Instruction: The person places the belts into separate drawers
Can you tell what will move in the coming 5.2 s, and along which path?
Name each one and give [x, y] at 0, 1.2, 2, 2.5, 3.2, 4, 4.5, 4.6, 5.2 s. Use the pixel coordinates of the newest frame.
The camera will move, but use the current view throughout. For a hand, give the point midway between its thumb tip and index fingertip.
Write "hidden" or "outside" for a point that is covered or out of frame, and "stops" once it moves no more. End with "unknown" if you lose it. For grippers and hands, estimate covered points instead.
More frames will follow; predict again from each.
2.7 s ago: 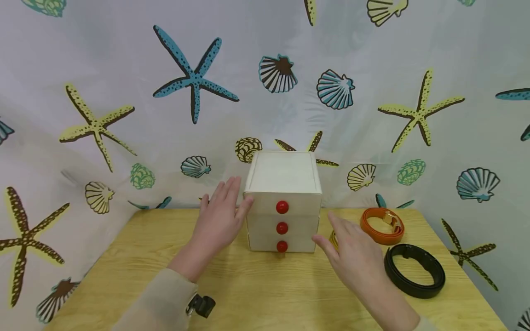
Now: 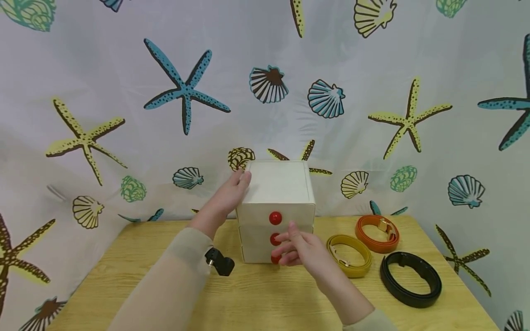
white drawer with red knob: [276, 214] [276, 214] [276, 214] [276, 214] [275, 218] [275, 218] [274, 221] [275, 222] [274, 226]
right hand: [266, 224] [263, 223] [260, 222] [260, 218] [258, 217] [257, 218] [257, 222] [257, 223] [256, 230]

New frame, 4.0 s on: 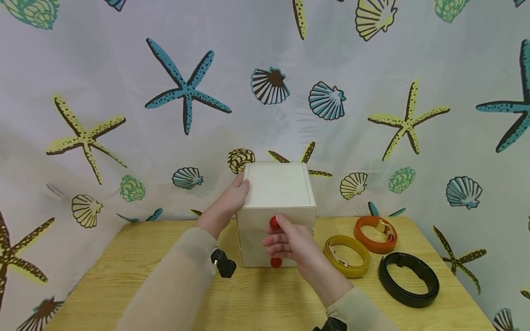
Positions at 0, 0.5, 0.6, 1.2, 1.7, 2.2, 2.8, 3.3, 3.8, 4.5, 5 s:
white drawer with red knob: [276, 218] [275, 221] [275, 222] [275, 226] [275, 230] [275, 233] [276, 237] [277, 240] stops
right hand: [257, 218] [257, 223] [257, 224] [256, 230] [256, 236] [256, 242] [257, 250] [257, 255] stops

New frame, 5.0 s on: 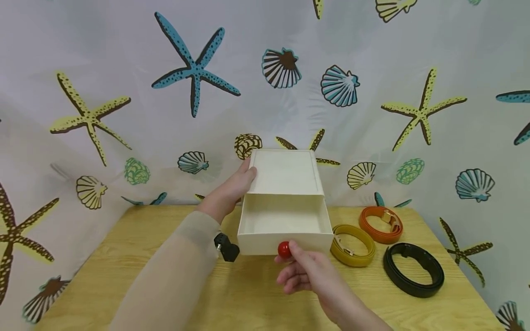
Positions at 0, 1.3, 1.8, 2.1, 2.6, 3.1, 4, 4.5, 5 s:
right hand: [266, 244] [329, 235] [336, 232] [336, 231] [338, 233] [331, 241] [327, 249] [321, 246] [322, 247]

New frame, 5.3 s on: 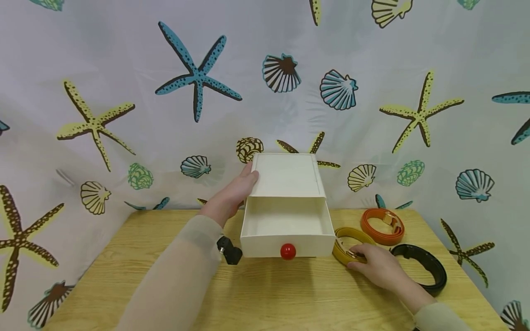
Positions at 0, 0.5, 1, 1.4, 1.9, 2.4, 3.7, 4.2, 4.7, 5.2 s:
coiled yellow belt: [354, 246] [354, 244] [354, 234] [355, 229] [361, 222] [362, 217] [337, 210] [325, 213] [309, 214] [299, 217]
right hand: [324, 250] [326, 245] [328, 237] [330, 232] [336, 227] [335, 223] [316, 220] [304, 223] [290, 219] [282, 220]

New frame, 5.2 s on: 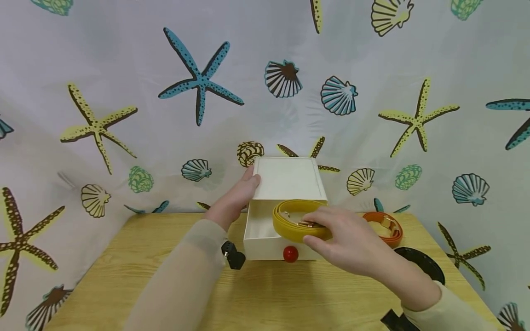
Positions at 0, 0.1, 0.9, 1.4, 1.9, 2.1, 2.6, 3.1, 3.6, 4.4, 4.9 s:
coiled yellow belt: [301, 220] [299, 220] [292, 217] [287, 216] [285, 216] stops
right hand: [284, 223] [283, 223] [277, 218] [272, 217] [269, 216] [267, 217] [267, 220] [266, 221] [267, 216] [269, 214] [275, 213]

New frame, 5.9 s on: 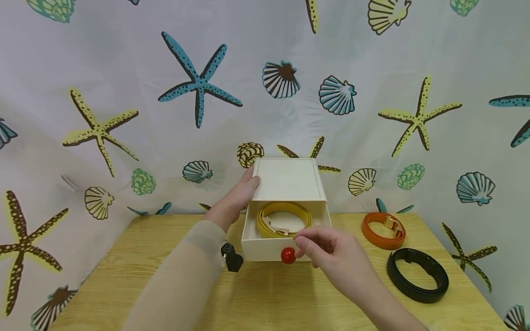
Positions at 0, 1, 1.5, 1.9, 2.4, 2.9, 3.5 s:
right hand: [277, 233] [276, 257] [271, 260] [269, 259] [267, 256] [266, 254] [266, 250]

